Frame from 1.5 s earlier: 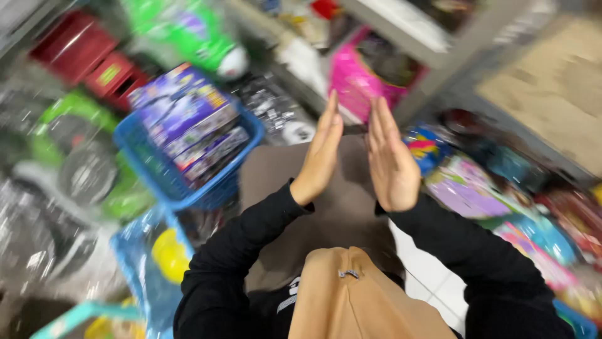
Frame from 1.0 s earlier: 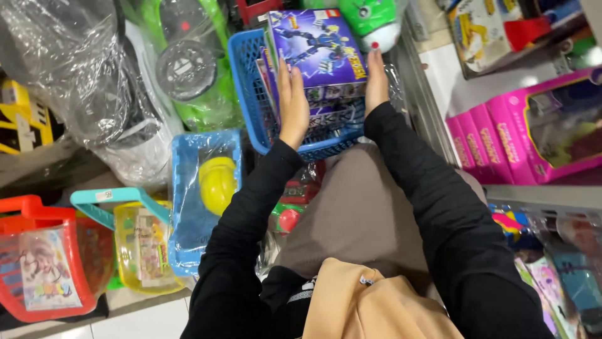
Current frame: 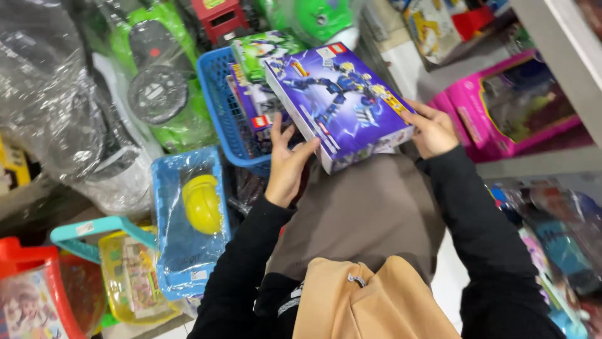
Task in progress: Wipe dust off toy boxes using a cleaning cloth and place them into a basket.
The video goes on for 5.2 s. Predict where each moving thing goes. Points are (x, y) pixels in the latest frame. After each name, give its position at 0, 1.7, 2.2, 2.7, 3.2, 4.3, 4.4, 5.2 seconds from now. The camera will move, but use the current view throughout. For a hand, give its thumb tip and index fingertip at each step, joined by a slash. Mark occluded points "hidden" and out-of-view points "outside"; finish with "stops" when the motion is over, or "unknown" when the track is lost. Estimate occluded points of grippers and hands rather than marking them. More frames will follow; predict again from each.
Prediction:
large purple robot toy box: (340, 104) (327, 204) (322, 207) (319, 207) stops
yellow cleaning cloth: hidden hidden (415, 146) (411, 146) (413, 149) (413, 217) (413, 208) (414, 207)
left hand: (311, 138)/(282, 113) (281, 221)/(255, 193) (278, 223)/(252, 195) (275, 222)/(247, 193) (275, 220)/(245, 192) (273, 222)/(241, 195) (274, 224)/(241, 195) (274, 226)/(242, 201)

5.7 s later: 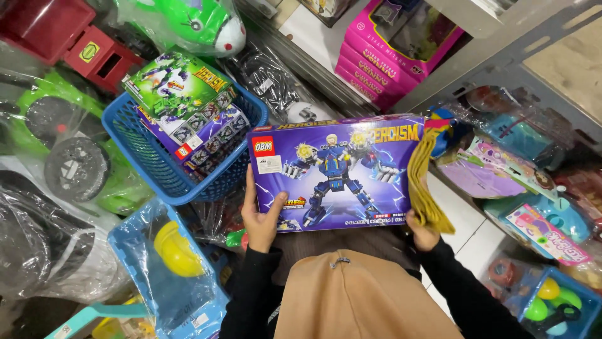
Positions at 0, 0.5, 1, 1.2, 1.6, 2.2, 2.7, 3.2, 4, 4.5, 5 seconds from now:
large purple robot toy box: (335, 174) (337, 175) (339, 178) (344, 184) (345, 182) (340, 175) (337, 175) (336, 174) (327, 168) (324, 166) (323, 154)
yellow cleaning cloth: (425, 186) (428, 197) (430, 198) (446, 137) (446, 143) (434, 164) (425, 188) (422, 190) (415, 167) (417, 164) (425, 157)
left hand: (285, 195)/(251, 166) (285, 195)/(251, 166) (286, 194)/(254, 164) (289, 197)/(259, 165) (290, 197)/(260, 165) (287, 194)/(257, 164) (284, 192)/(252, 164) (284, 192)/(251, 164) (278, 190)/(243, 163) (274, 193)/(237, 167) (279, 190)/(229, 170)
right hand: (409, 211)/(422, 182) (412, 216)/(421, 189) (415, 216)/(411, 207) (430, 182)/(424, 188) (428, 188)/(419, 186) (419, 197)/(416, 192) (412, 205)/(414, 189) (409, 213)/(413, 191) (407, 194)/(413, 177) (405, 190)/(409, 167) (416, 183)/(421, 156)

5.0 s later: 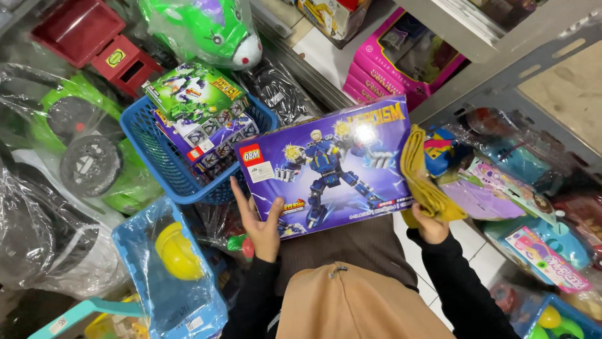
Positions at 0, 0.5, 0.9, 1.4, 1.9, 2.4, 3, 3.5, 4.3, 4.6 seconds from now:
large purple robot toy box: (326, 169) (359, 168) (353, 170) (339, 163) (330, 158) (332, 164) (331, 158) (319, 150) (336, 159) (342, 168)
yellow cleaning cloth: (425, 179) (435, 79) (438, 95) (419, 116) (393, 161) (401, 182) (403, 167) (391, 174) (402, 186) (425, 114)
left hand: (282, 199)/(237, 176) (298, 208)/(280, 165) (310, 204)/(288, 165) (306, 201)/(281, 165) (297, 199)/(270, 164) (294, 201)/(269, 165) (293, 198)/(269, 164) (293, 196)/(265, 164) (298, 201)/(273, 166) (304, 204)/(282, 167)
right hand: (415, 203)/(421, 178) (430, 115)/(433, 82) (411, 140)/(415, 126) (400, 159)/(402, 142) (383, 195)/(383, 185) (386, 210)/(389, 191) (390, 217)/(392, 200) (385, 213)/(395, 168) (390, 212)/(390, 193) (404, 167)/(400, 160)

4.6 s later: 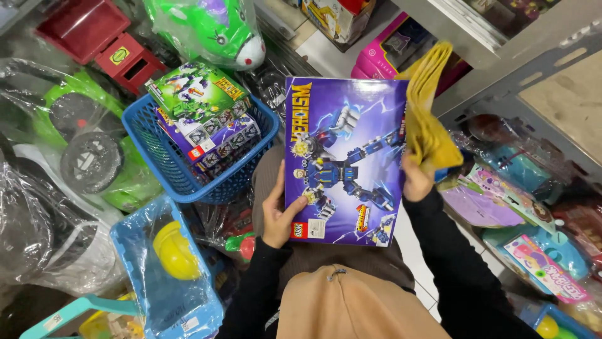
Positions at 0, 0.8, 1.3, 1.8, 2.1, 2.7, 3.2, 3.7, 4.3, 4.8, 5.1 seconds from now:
large purple robot toy box: (344, 163) (345, 160) (350, 163) (345, 160) (341, 156) (335, 154) (331, 131) (322, 149) (324, 154) stops
yellow cleaning cloth: (429, 111) (421, 130) (440, 108) (434, 99) (418, 123) (412, 116) (441, 150) (423, 141) (418, 167) (416, 177) (416, 173)
left hand: (305, 198)/(284, 161) (305, 198)/(284, 160) (305, 199)/(286, 161) (303, 197)/(281, 159) (302, 197)/(280, 158) (296, 195)/(273, 159) (277, 177)/(212, 147) (273, 179)/(231, 149) (275, 179)/(238, 147) stops
right hand: (405, 163)/(402, 157) (402, 178)/(400, 173) (409, 164)/(405, 156) (402, 157)/(401, 140) (392, 171)/(402, 140) (393, 163)/(396, 149) (439, 162)/(437, 151) (403, 168)/(407, 163) (397, 191)/(404, 177) (401, 195)/(413, 167) (400, 193)/(414, 170)

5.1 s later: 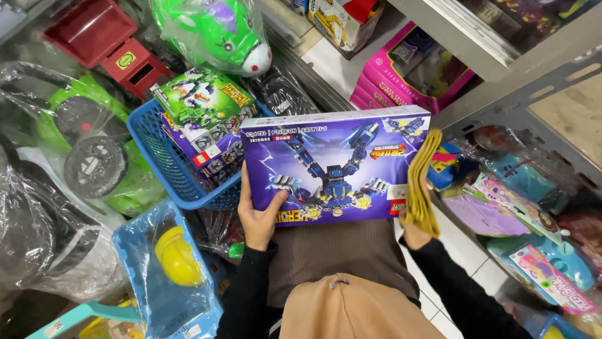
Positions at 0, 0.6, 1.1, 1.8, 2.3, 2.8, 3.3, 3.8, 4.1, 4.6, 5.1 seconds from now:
large purple robot toy box: (334, 168) (336, 167) (337, 168) (332, 166) (334, 165) (365, 125) (353, 129) (347, 139) (352, 140) (332, 123) (336, 132)
yellow cleaning cloth: (421, 186) (423, 192) (425, 187) (436, 124) (438, 121) (483, 81) (428, 127) (413, 159) (440, 102) (402, 189) (411, 175)
left hand: (285, 193)/(248, 161) (287, 191)/(248, 160) (289, 192)/(253, 159) (286, 191)/(249, 160) (285, 191)/(248, 161) (281, 200)/(250, 165) (305, 196)/(286, 164) (303, 199)/(280, 167) (304, 201)/(283, 171) (292, 193)/(269, 166) (294, 199)/(273, 172)
right hand: (405, 204)/(419, 182) (407, 206)/(423, 175) (404, 203)/(420, 179) (414, 174)/(415, 163) (416, 177)/(418, 166) (461, 118)/(475, 81) (406, 157)/(412, 146) (391, 184)/(400, 169) (405, 157)/(405, 150) (382, 220)/(394, 199) (389, 208)/(392, 201)

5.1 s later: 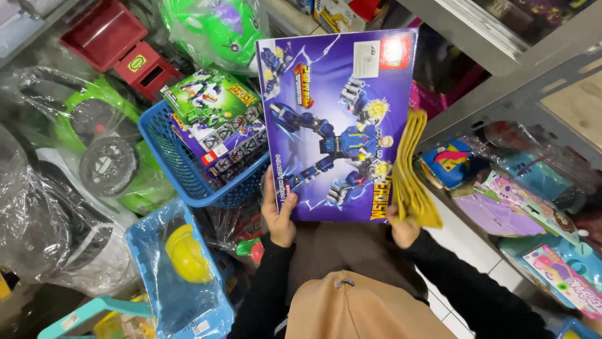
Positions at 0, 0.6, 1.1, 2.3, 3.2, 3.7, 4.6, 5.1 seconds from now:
large purple robot toy box: (337, 129) (360, 134) (354, 134) (373, 154) (343, 176) (346, 184) (332, 180) (339, 180)
yellow cleaning cloth: (414, 172) (432, 158) (434, 138) (497, 82) (397, 157) (343, 208) (390, 139) (322, 166)
left hand: (295, 196)/(274, 169) (303, 199)/(285, 170) (300, 198)/(281, 170) (297, 221)/(284, 174) (284, 206)/(286, 192) (286, 210)/(287, 200) (279, 206)/(268, 184) (265, 204)/(265, 184)
right hand: (392, 206)/(395, 199) (405, 190)/(407, 180) (405, 180)/(405, 176) (451, 112)/(471, 87) (377, 204)/(361, 170) (361, 236)/(331, 203) (371, 191)/(361, 149) (330, 202)/(300, 167)

